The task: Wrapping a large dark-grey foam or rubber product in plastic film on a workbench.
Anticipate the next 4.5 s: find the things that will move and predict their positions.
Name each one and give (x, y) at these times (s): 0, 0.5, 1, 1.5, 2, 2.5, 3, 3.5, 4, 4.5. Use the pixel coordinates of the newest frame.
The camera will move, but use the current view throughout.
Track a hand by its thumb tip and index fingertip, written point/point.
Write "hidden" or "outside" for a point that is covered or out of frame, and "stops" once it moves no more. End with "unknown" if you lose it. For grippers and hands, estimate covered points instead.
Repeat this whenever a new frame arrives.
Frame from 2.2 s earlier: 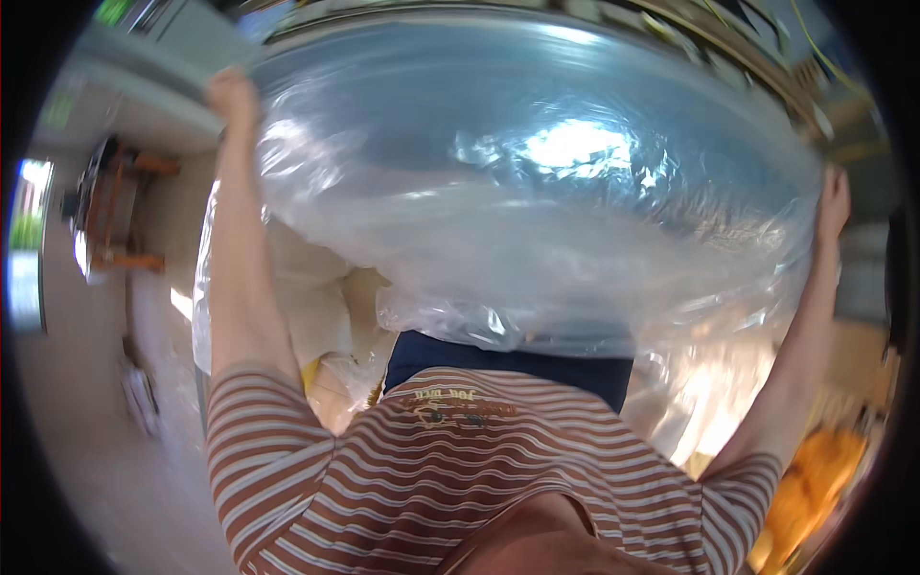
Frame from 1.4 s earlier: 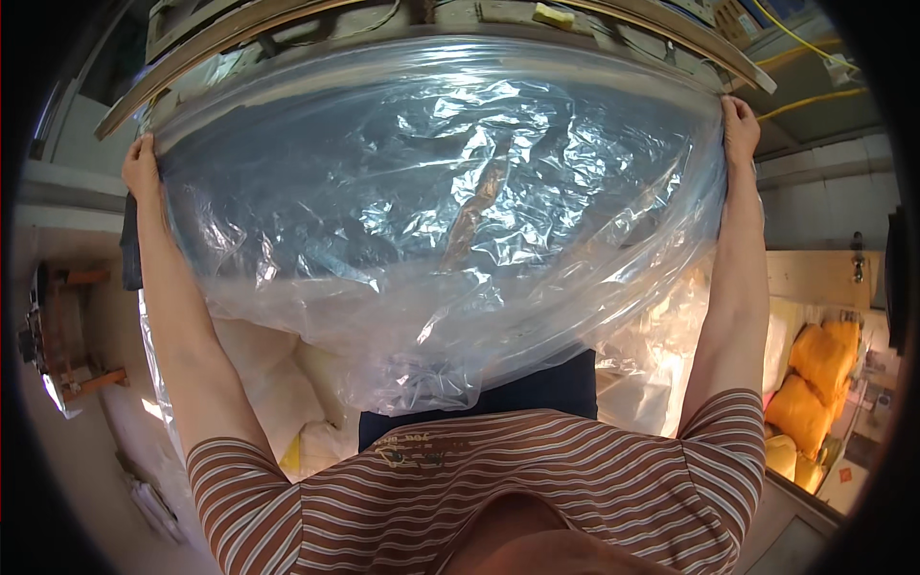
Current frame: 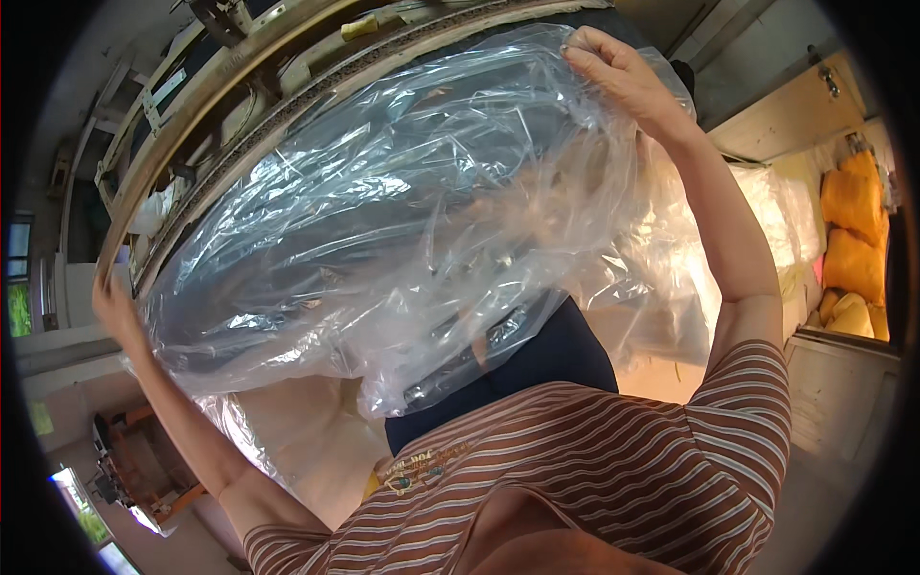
large clear plastic film sheet: (410, 223) (479, 252) (567, 247) (502, 215) (395, 276) (359, 304) (340, 322) (439, 300) (469, 284) (435, 288)
left hand: (109, 285)/(101, 278) (370, 121)/(369, 117) (155, 336)/(159, 335) (180, 331)/(188, 331) (152, 298)/(155, 301) (145, 293)/(151, 293) (143, 293)/(148, 296) (149, 275)/(150, 276) (141, 277)/(140, 281) (139, 296)/(140, 298)
right hand: (563, 55)/(573, 68) (691, 265)/(699, 265) (776, 46)/(775, 47) (625, 43)/(629, 31) (554, 14)/(550, 10) (296, 403)/(295, 379) (472, 220)/(445, 158) (748, 206)/(727, 187) (679, 234)/(710, 196) (604, 204)/(604, 189)

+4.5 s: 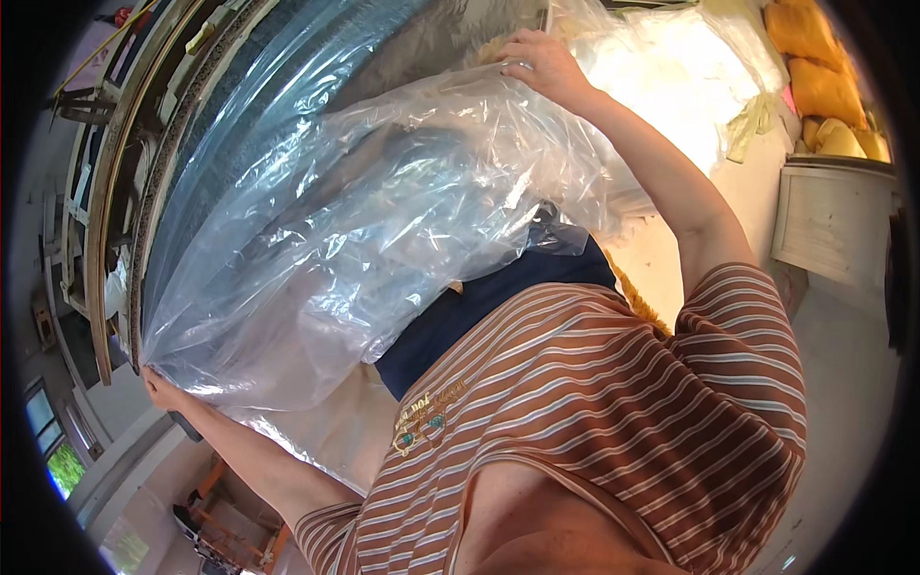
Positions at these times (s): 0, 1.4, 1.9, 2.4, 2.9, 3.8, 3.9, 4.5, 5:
large clear plastic film sheet: (374, 223) (306, 194) (310, 176) (304, 173) (294, 177) (440, 161) (450, 156) (432, 108) (354, 202)
left hand: (144, 367)/(147, 369) (154, 408)/(155, 403) (140, 366)/(142, 365) (137, 377)/(144, 372) (136, 389)/(136, 388) (170, 223)/(173, 227) (164, 247)/(166, 252) (196, 419)/(203, 418) (159, 337)/(162, 340)
right hand: (507, 71)/(501, 57) outside outside outside outside (731, 103)/(733, 94) (733, 67)/(735, 64) outside outside

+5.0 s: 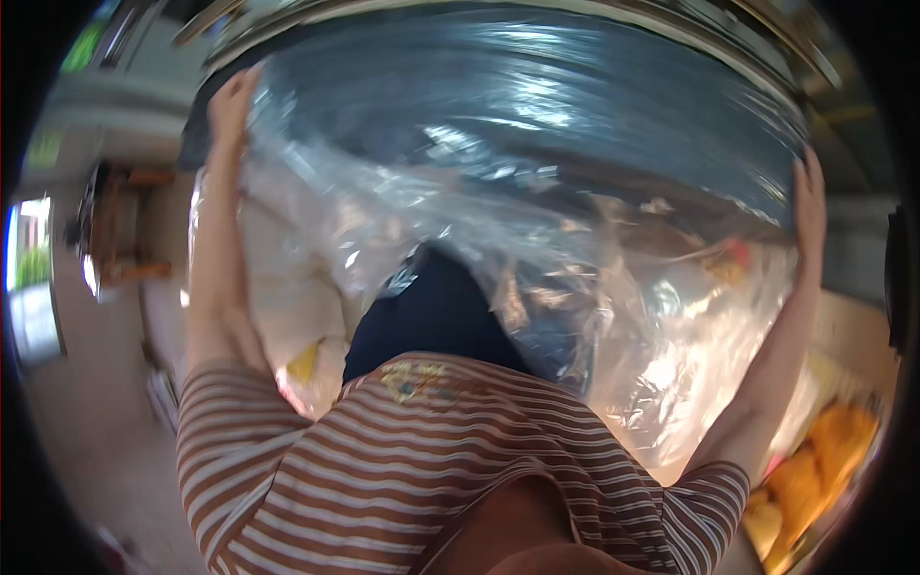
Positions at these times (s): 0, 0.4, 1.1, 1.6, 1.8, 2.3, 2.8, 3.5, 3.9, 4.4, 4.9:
large clear plastic film sheet: (517, 208) (502, 208) (488, 186) (531, 213) (522, 213) (502, 202) (502, 200) (505, 195) (507, 199) (501, 211) (505, 160)
left hand: (254, 71)/(252, 74) (277, 40)/(277, 49) (304, 38)/(306, 39) (316, 72)/(315, 72) (315, 77)/(315, 77) (303, 77)/(303, 76) (304, 78)/(303, 77) (305, 77)/(302, 77) (301, 79)/(300, 77) (238, 136)/(238, 132) (365, 1)/(363, 5)
right hand: (801, 164)/(803, 149) (718, 135)/(699, 142) (742, 238)/(708, 208) (651, 322)/(649, 320) (676, 227)/(679, 223) (631, 100)/(663, 113) (638, 106)/(659, 89) (627, 91)/(633, 93) (639, 83)/(638, 87) (627, 74)/(641, 66) (692, 25)/(700, 31)

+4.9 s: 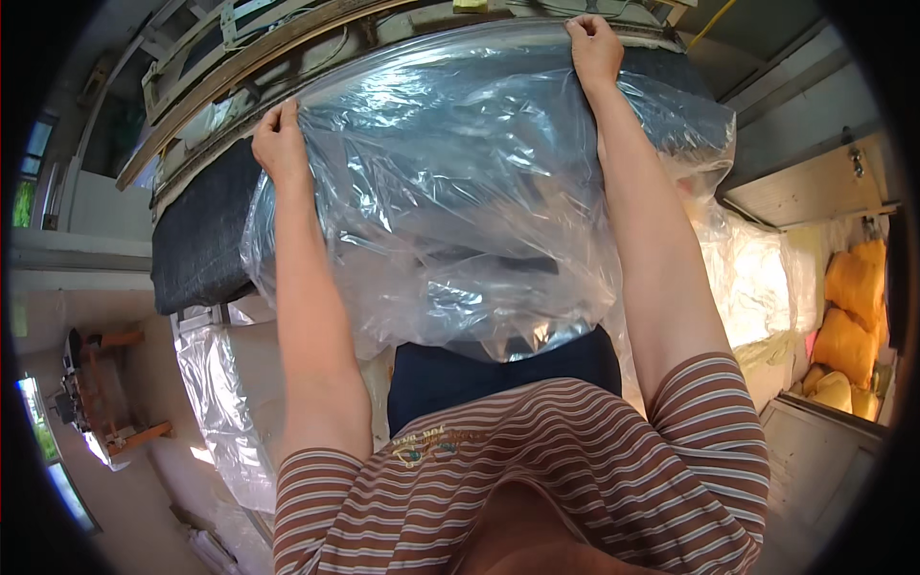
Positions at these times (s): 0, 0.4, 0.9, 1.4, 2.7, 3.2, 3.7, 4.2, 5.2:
large clear plastic film sheet: (460, 201) (467, 182) (454, 190) (464, 185) (539, 240) (575, 251) (561, 216) (461, 230) (403, 257)
left hand: (293, 95)/(290, 100) (301, 75)/(286, 86) (272, 89)/(266, 103) (208, 180)/(223, 179) (449, 66)/(440, 56) (163, 216)/(161, 218) (140, 272)/(138, 274) (139, 235)/(135, 235) (157, 199)/(158, 202)
right hand: (570, 20)/(577, 22) (568, 14)/(583, 14) (596, 9)/(609, 20) (582, 60)/(571, 60) (600, 201)/(607, 201) (773, 208)/(775, 206) (682, 120)/(690, 85) (684, 57)/(690, 52) (338, 414)/(335, 416)

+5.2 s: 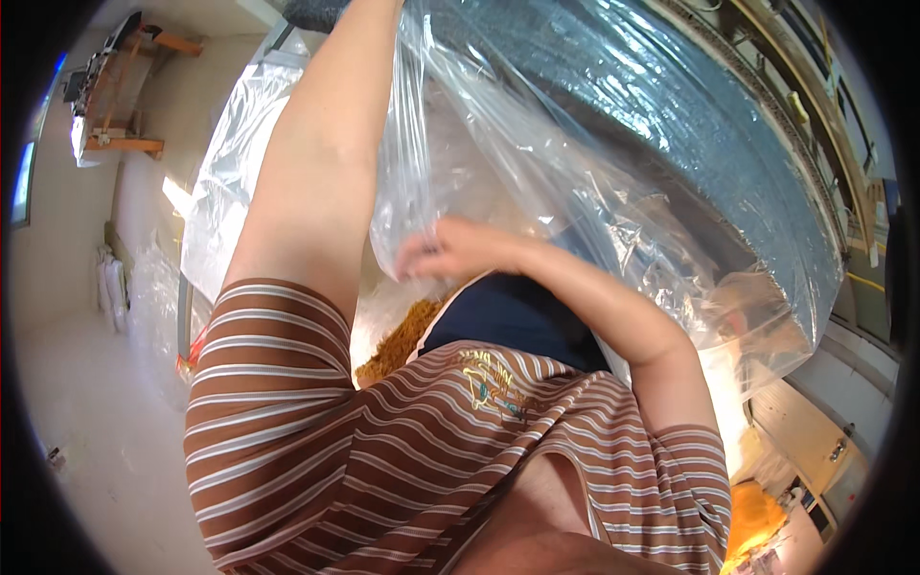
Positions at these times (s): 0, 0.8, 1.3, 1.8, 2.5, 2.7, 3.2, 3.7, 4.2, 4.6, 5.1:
large clear plastic film sheet: (553, 180) (661, 199) (733, 292) (685, 233) (673, 237) (668, 225) (665, 253) (680, 219) (613, 166) (637, 178) (646, 185)
left hand: outside outside outside outside outside outside (204, 44)/(210, 39) outside outside outside outside
right hand: (416, 280)/(403, 277) (709, 361)/(712, 341) (858, 421)/(866, 424) (823, 303)/(832, 309) (814, 304)/(827, 301) (830, 296)/(825, 291) (809, 268)/(813, 264) (869, 253)/(868, 248) (836, 241)/(835, 240) (837, 242)/(839, 254) (848, 252)/(841, 246)

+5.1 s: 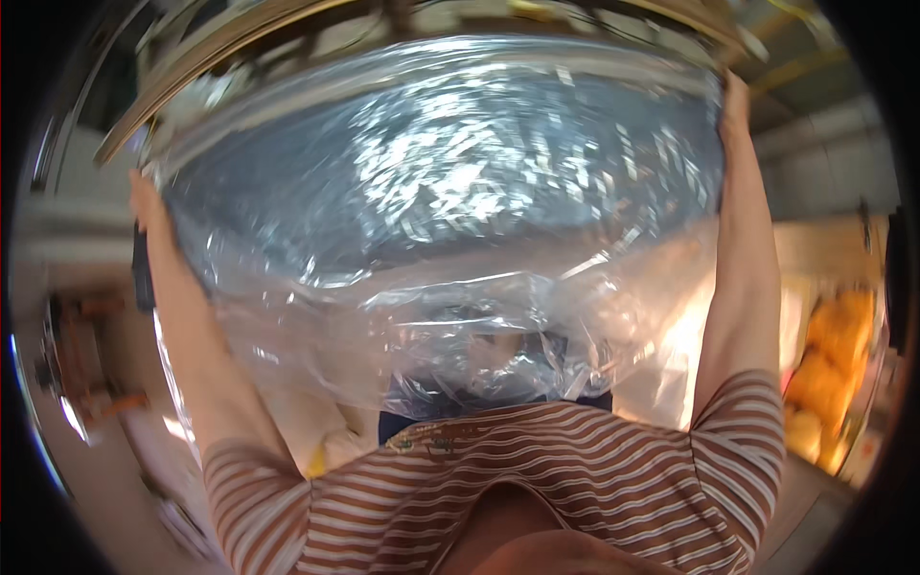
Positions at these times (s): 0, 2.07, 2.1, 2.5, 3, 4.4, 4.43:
large clear plastic film sheet: (460, 230) (564, 259) (565, 262) (560, 265) (542, 263) (559, 257) (559, 254)
left hand: (146, 168)/(147, 175) (221, 229)/(219, 232) (225, 225)/(222, 230) (231, 206)/(230, 210) stops
right hand: (732, 76)/(722, 77) (689, 226)/(696, 198) (696, 222)/(707, 190) (747, 153)/(751, 144) (709, 212)/(716, 183) (734, 154)/(730, 154) (733, 151)/(728, 152)

